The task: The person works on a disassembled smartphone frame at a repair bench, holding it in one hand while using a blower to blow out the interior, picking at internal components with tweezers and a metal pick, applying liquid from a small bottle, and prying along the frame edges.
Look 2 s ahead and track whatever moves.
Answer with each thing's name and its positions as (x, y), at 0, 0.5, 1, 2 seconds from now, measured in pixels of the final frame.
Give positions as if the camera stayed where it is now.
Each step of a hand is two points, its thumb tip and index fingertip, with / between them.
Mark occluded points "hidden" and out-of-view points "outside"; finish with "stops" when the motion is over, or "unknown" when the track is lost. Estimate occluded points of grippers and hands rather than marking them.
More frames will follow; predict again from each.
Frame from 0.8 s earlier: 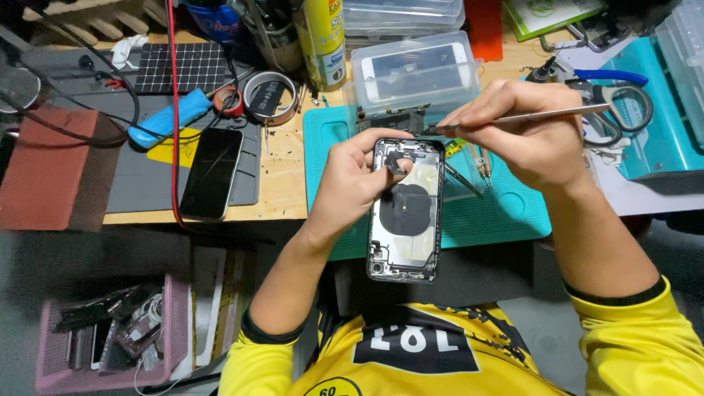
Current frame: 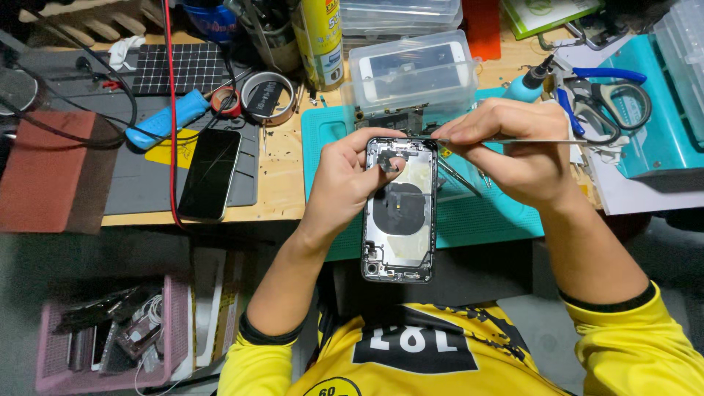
thin metal pick: (504, 141) (498, 145) (494, 157) (494, 129)
left hand: (402, 163)/(405, 140) (401, 160)/(409, 137) (407, 175)/(419, 144) (404, 187)/(418, 160)
right hand: (454, 143)/(461, 139) (451, 143)/(457, 142) (443, 155)/(453, 149) (450, 152)/(456, 148)

